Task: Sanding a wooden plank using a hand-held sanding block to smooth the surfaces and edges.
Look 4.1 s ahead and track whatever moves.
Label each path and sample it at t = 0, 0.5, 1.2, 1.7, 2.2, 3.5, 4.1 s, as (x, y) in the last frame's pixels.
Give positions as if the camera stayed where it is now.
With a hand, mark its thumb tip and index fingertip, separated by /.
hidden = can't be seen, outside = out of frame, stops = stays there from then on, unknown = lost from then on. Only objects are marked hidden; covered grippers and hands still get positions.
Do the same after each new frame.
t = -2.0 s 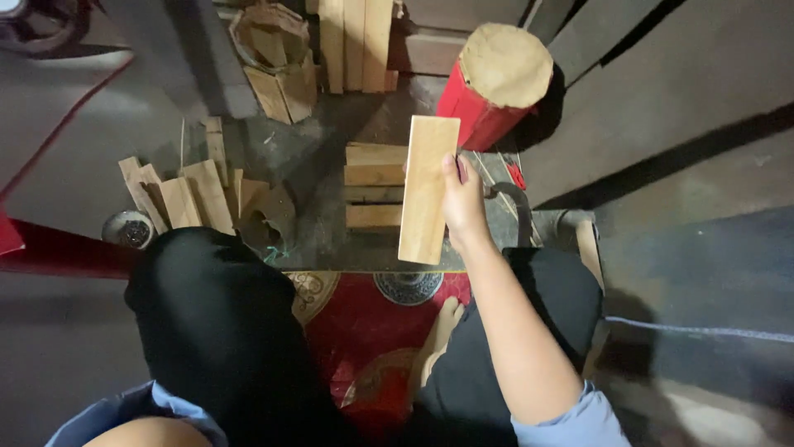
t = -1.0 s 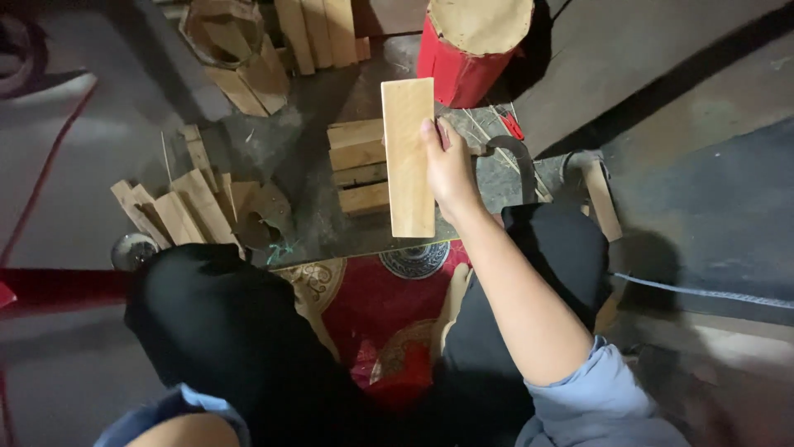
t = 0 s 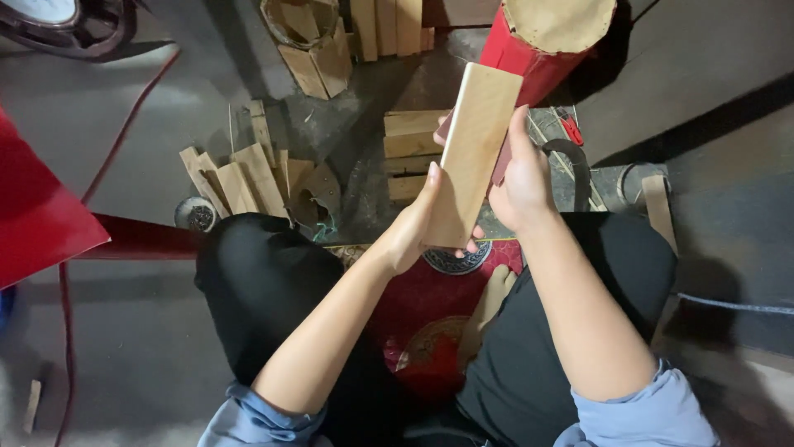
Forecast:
light wooden plank: (473, 155) (476, 140) (465, 140) (484, 154) (475, 157) (476, 153) (467, 148)
maroon sandpaper piece: (499, 159) (467, 124) (455, 136) (467, 132) (455, 135) (462, 141) (486, 155)
left hand: (433, 160)/(477, 187) (458, 173)/(481, 205) (448, 166)/(472, 215) (465, 180)/(477, 236) (462, 172)/(475, 209) (456, 183)/(474, 242) (450, 172)/(476, 220)
right hand: (517, 100)/(478, 104) (524, 103)/(483, 93) (515, 109)/(476, 109) (520, 108)/(491, 119) (525, 113)/(469, 117) (522, 120)/(466, 119) (520, 120)/(466, 119)

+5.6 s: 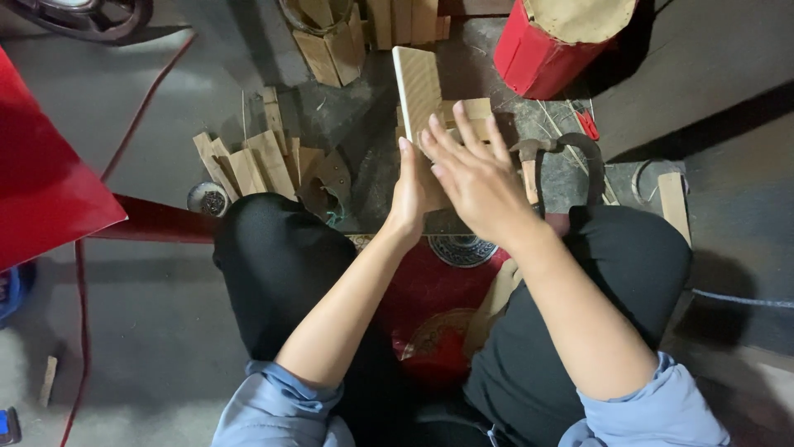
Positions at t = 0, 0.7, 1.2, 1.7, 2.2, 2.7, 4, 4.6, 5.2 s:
light wooden plank: (422, 124) (424, 118) (432, 123) (451, 123) (438, 122) (474, 126) (499, 137) (509, 133) (479, 117)
maroon sandpaper piece: hidden hidden hidden (509, 100) (496, 100) (504, 140) (479, 121) (486, 119) (495, 126)
left hand: (405, 126)/(435, 129) (406, 120)/(437, 129) (413, 123)/(454, 150) (417, 136)/(473, 181) (406, 133)/(457, 145) (441, 152)/(483, 198) (467, 162)/(488, 227) (477, 168)/(468, 186) (465, 159)/(441, 165)
right hand: (432, 169)/(421, 136) (425, 163)/(419, 127) (438, 152)/(430, 119) (514, 112)/(507, 87) (500, 120)/(495, 85) (539, 98)/(487, 82) (554, 94)/(487, 90) (551, 100)/(491, 95) (545, 101)/(493, 95)

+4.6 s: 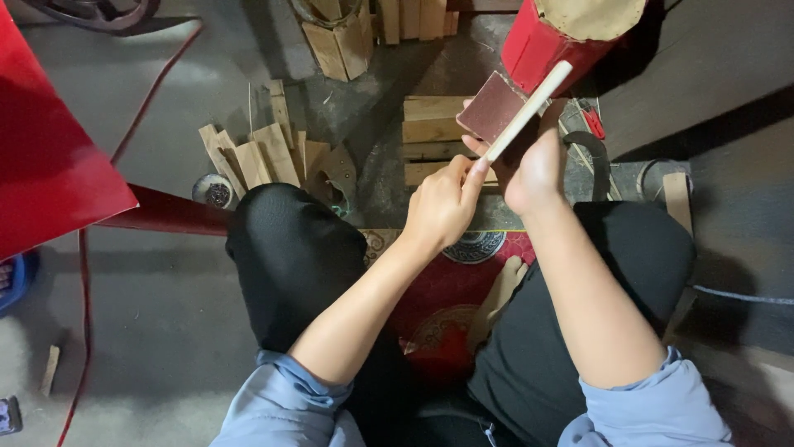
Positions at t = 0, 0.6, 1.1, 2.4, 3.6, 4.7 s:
light wooden plank: (519, 128) (489, 111) (476, 110) (498, 123) (470, 105) (470, 115)
maroon sandpaper piece: (496, 113) (504, 121) (505, 124) (517, 116) (540, 105) (504, 135)
left hand: (486, 163)/(476, 181) (475, 153)/(449, 159) (452, 140)/(473, 184) (478, 158)/(460, 183) (449, 137)/(461, 186) (480, 164)/(471, 156)
right hand: (563, 95)/(502, 89) (556, 97)/(503, 90) (518, 87)/(494, 84) (552, 96)/(509, 77) (588, 92)/(538, 74) (516, 97)/(487, 94)

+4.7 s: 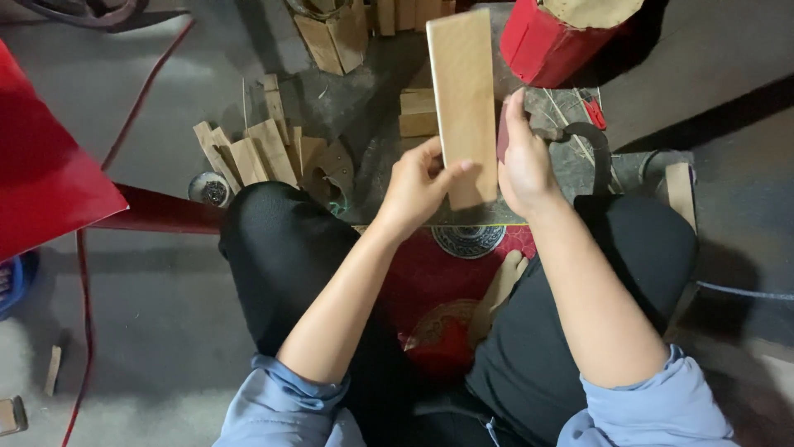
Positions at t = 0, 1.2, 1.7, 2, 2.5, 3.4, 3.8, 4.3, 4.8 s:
light wooden plank: (466, 109) (459, 99) (421, 88) (449, 94) (424, 87) (385, 78) (401, 84) (439, 113) (457, 93)
maroon sandpaper piece: (502, 129) hidden (534, 96) hidden hidden (512, 104) (509, 102) (505, 100) (482, 121)
left hand: (478, 160)/(469, 152) (465, 153)/(451, 155) (442, 131)/(443, 117) (469, 144)/(460, 132) (460, 138)/(452, 131) (419, 118)/(420, 106) (432, 126)/(430, 125) (436, 129)/(437, 120) (441, 128)/(444, 102)
right hand: (514, 91)/(484, 87) (499, 121)/(493, 91) (584, 84)/(553, 69) (496, 115)/(483, 113) (477, 106)/(460, 97) (554, 94)/(552, 95) (461, 142)/(465, 99) (532, 92)/(513, 68) (494, 106)/(471, 90)

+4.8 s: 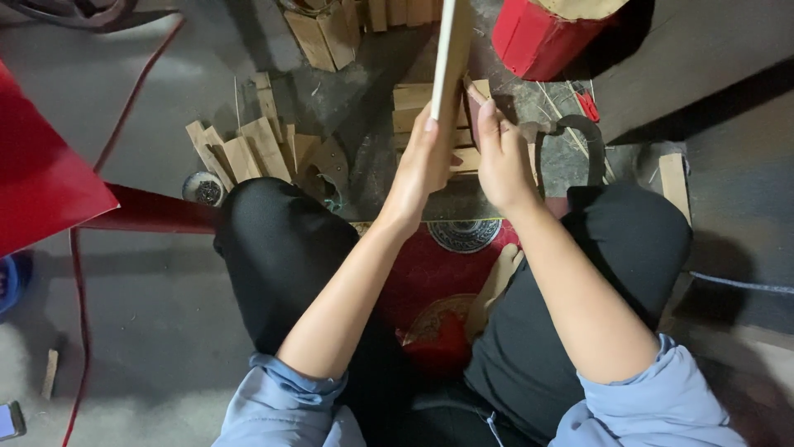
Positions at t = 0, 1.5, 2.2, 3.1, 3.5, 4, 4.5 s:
light wooden plank: (448, 84) (483, 70) (439, 91) (452, 99) (446, 101) (451, 101) (454, 102)
maroon sandpaper piece: (474, 112) (500, 134) (542, 80) (470, 82) (471, 79) (480, 72) (469, 79)
left hand: (433, 119)/(435, 94) (479, 140)/(470, 96) (397, 101)/(457, 117) (411, 108)/(455, 141) (406, 106)/(455, 134) (409, 105)/(458, 132) (414, 108)/(456, 128)
right hand: (485, 97)/(462, 82) (533, 87)/(481, 85) (580, 85)/(565, 61) (442, 130)/(436, 93) (449, 118)/(441, 82) (476, 101)/(458, 71) (468, 122)/(448, 87)

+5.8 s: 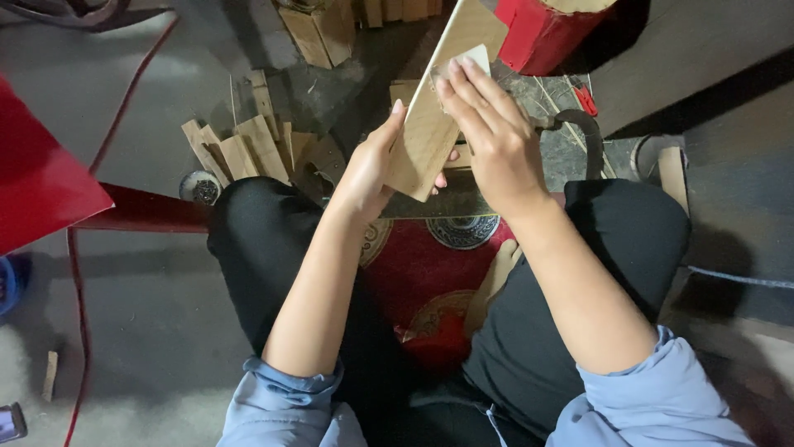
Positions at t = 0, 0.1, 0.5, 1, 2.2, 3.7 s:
maroon sandpaper piece: (463, 72) (448, 87) (459, 74) (508, 52) (461, 76) (478, 71)
right hand: (469, 106)/(441, 79) (445, 127)/(421, 107) (469, 119)/(436, 88) (507, 89)/(488, 57) (455, 117)/(435, 91) (483, 117)/(448, 88)

